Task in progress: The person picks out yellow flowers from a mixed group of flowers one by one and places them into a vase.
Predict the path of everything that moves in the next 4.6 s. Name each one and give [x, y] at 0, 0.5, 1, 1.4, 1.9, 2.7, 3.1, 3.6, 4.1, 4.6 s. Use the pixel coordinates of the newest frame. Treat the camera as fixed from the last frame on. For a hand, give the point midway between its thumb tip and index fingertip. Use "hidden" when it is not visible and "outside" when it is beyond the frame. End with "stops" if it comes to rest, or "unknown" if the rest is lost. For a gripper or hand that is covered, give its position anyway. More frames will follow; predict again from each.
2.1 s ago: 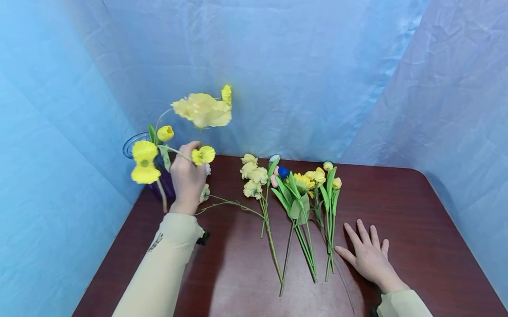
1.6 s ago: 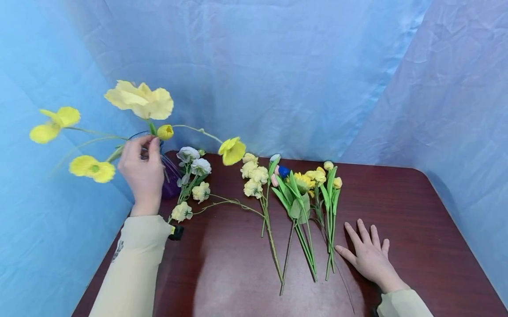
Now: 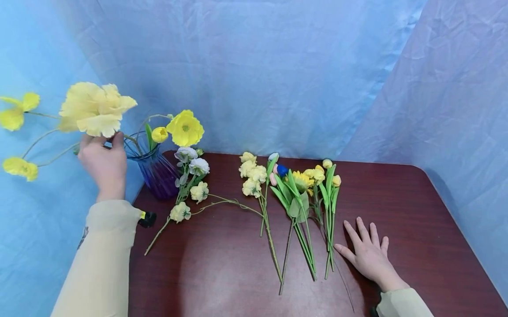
large pale yellow ruffled flower: [97, 112] [133, 141] [146, 142] stops
pale yellow rose spray: [256, 200] [256, 200] [256, 200] [256, 200] [256, 200] [256, 200] [254, 198] [255, 195] [262, 185] [299, 182]
left hand: [121, 130] [131, 153] [134, 164] [176, 186] [233, 200] [269, 229] [264, 228] [264, 223] [269, 229] [264, 224]

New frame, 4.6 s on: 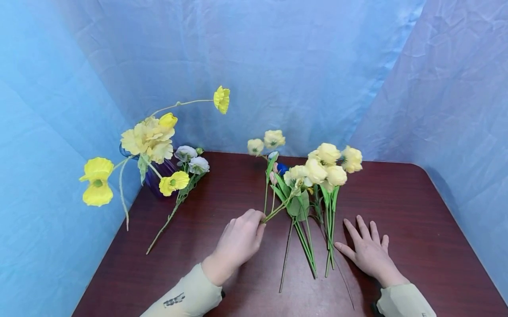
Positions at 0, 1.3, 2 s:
pale yellow rose spray: [300, 180] [270, 156] [260, 152]
left hand: [265, 223] [221, 146] [201, 141]

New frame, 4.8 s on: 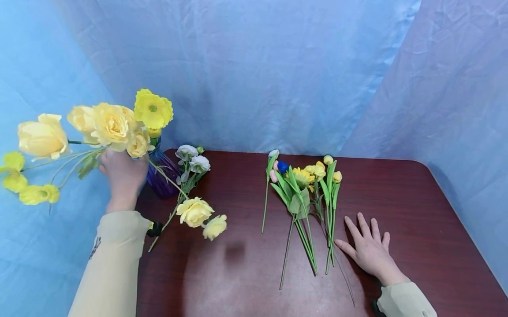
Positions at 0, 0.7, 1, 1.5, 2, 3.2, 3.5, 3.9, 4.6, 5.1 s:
pale yellow rose spray: [119, 134] [125, 135] [122, 135] [130, 140] stops
dark blue tulip: [284, 171] [284, 171] [284, 171] [284, 171] [284, 171] [284, 171] [284, 171] [282, 178] [277, 186] [251, 190]
left hand: [140, 144] [140, 151] [139, 149] [146, 161] [213, 177] [302, 202] [313, 210] [304, 214] [280, 201] [253, 201]

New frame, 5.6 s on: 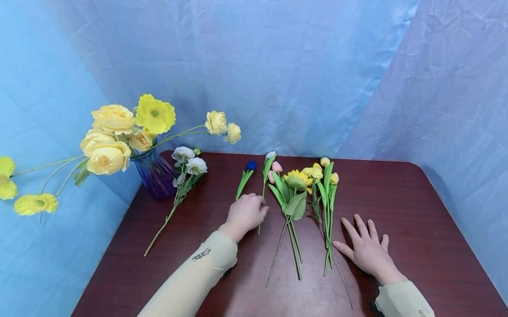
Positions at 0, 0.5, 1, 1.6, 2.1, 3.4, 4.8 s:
sunflower: [294, 200] [294, 200] [295, 199] [291, 179] [288, 159] [237, 147] [162, 119]
left hand: [267, 207] [285, 227] [275, 222] [268, 205] [256, 186] [194, 144] [149, 145]

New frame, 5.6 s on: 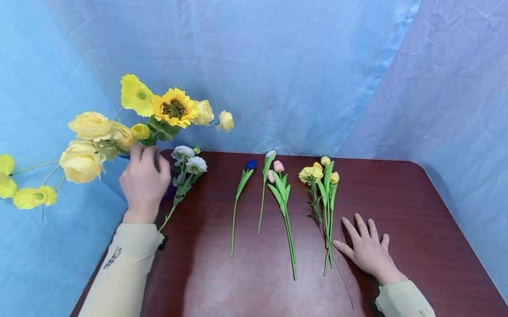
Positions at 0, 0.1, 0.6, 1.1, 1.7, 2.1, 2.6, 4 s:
yellow carnation: [314, 196] [314, 196] [314, 196] [314, 196] [314, 196] [303, 195] [295, 196] [316, 188]
pale yellow tulip: [326, 182] [326, 182] [326, 182] [326, 182] [326, 182] [319, 191] [312, 196] [311, 196]
orange tulip: [317, 168] [317, 168] [317, 168] [317, 168] [317, 168] [312, 189] [304, 195] [301, 197]
pink tulip: [277, 193] [277, 193] [277, 193] [277, 193] [277, 193] [275, 193] [271, 193] [265, 187]
left hand: [160, 152] [174, 155] [256, 183] [302, 217] [322, 239] [303, 237] [292, 226] [277, 202]

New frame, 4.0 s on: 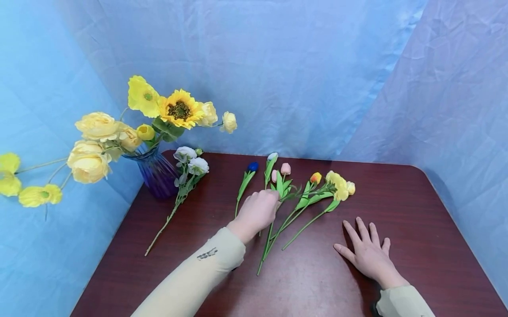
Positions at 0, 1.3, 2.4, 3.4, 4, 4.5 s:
yellow carnation: [317, 190] [280, 150] [178, 89] [121, 116] [131, 119] [131, 119]
left hand: [279, 204] [225, 146] [153, 128] [145, 150] [201, 175] [259, 193]

